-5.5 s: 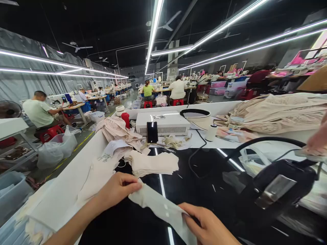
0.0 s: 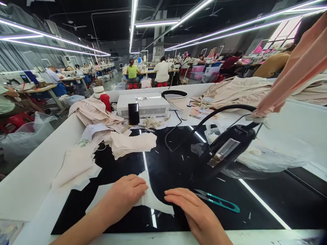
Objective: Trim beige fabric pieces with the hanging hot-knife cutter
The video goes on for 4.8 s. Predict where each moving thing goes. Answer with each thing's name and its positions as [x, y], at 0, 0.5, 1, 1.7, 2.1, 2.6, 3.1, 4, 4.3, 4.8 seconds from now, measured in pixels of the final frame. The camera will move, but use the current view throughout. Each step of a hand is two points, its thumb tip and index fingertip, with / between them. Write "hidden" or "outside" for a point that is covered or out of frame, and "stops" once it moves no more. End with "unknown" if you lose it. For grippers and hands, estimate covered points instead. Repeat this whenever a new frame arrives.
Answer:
black hot-knife cutter: [227, 150] [224, 150] [188, 150] [183, 150] [181, 150] [182, 150] [182, 150] [178, 151] [178, 151] [176, 153]
beige fabric piece: [141, 196] [124, 205] [121, 207] [120, 208] stops
left hand: [141, 190]/[147, 192] [159, 207]/[168, 205] [165, 206]/[165, 197] [164, 207]/[164, 197] [164, 207]/[164, 197] [163, 206]/[163, 198] [162, 207]/[162, 198] [161, 206]/[162, 199] stops
right hand: [184, 203]/[165, 201] [212, 165]/[211, 146] [176, 155]/[187, 138] [174, 156]/[181, 139] [172, 158]/[180, 141] [172, 159]/[179, 142] [173, 158]/[180, 142] [167, 159]/[175, 143] [166, 159]/[175, 143] [164, 162]/[171, 145]

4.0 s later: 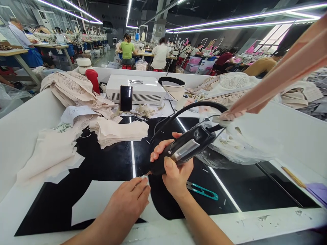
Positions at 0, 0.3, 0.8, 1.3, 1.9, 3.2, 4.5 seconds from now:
black hot-knife cutter: [183, 148] [181, 147] [179, 150] [178, 148] [223, 170] [218, 173] [219, 174]
beige fabric piece: [104, 198] [103, 199] [103, 198] [103, 199] [104, 189] stops
left hand: [147, 194]/[148, 186] [146, 194]/[148, 187] [146, 194]/[148, 186] [146, 194]/[148, 186] [146, 196]/[151, 192] [150, 200]/[153, 191] [150, 200]/[153, 190]
right hand: [164, 153]/[174, 136] [162, 154]/[173, 136] [160, 157]/[170, 138] [161, 157]/[171, 138] [194, 176]/[208, 151] [190, 176]/[204, 154] [190, 176]/[203, 156]

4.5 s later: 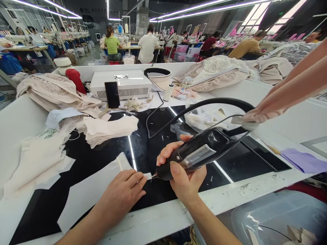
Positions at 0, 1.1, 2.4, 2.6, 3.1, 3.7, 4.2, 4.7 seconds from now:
black hot-knife cutter: [197, 153] [176, 144] [181, 152] [179, 151] [187, 150] [185, 132] [175, 138] [166, 135]
beige fabric piece: [97, 186] [97, 185] [97, 185] [96, 185] [96, 183] [130, 169] [123, 193] [121, 189]
left hand: [144, 189]/[147, 179] [139, 187]/[143, 179] [137, 184]/[143, 178] [137, 184]/[143, 178] [139, 185]/[142, 179] [123, 170]/[128, 172] [128, 171]/[131, 171] [132, 175]/[137, 164]
right hand: [170, 159]/[181, 139] [153, 149]/[165, 131] [158, 158]/[168, 138] [156, 156]/[168, 138] [164, 155]/[175, 137] [164, 136]/[175, 123] [152, 144]/[164, 134] [147, 143]/[157, 137]

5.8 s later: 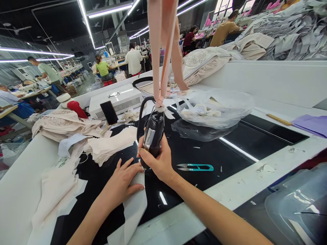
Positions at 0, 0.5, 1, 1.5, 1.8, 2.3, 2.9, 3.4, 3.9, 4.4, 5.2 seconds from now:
black hot-knife cutter: [152, 136] [153, 140] [155, 146] [159, 146] [161, 146] [162, 153] [171, 157] [148, 136] [140, 137] [144, 139] [150, 142]
beige fabric piece: [134, 203] [135, 204] [135, 206] [136, 207] [137, 194] [130, 201] [132, 201] [130, 203] [131, 203] [131, 202] [135, 202]
left hand: [140, 184]/[144, 173] [140, 185]/[145, 171] [140, 186]/[145, 167] [138, 186]/[140, 176] [127, 198]/[140, 191] [128, 180]/[139, 175] [131, 182]/[136, 177] [131, 183]/[137, 177] [130, 183]/[138, 178] [129, 184]/[137, 178] [138, 190]/[142, 186]
right hand: [138, 148]/[146, 139] [137, 152]/[145, 143] [135, 160]/[145, 149] [140, 160]/[150, 151] [142, 160]/[150, 149] [145, 168]/[150, 154] [155, 172]/[157, 149] [132, 147]/[141, 134] [125, 148]/[133, 141] [128, 150]/[137, 143] [133, 153]/[141, 144]

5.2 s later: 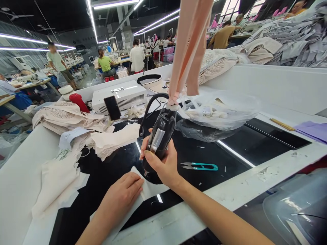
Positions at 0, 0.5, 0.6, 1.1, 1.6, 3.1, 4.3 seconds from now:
black hot-knife cutter: [159, 138] [156, 142] [156, 142] [161, 145] [189, 152] [165, 146] [204, 112]
beige fabric piece: [138, 198] [137, 200] [137, 200] [138, 200] [115, 194] [112, 201] [133, 158]
left hand: [141, 186]/[145, 182] [141, 188]/[145, 184] [141, 188]/[145, 184] [140, 190]/[145, 185] [149, 193]/[154, 189] [148, 194]/[155, 189] [128, 141]/[132, 142]
right hand: [142, 149]/[150, 140] [139, 152]/[147, 144] [139, 152]/[147, 145] [143, 155]/[151, 146] [168, 164]/[174, 148] [145, 158]/[154, 147] [137, 178]/[131, 174]

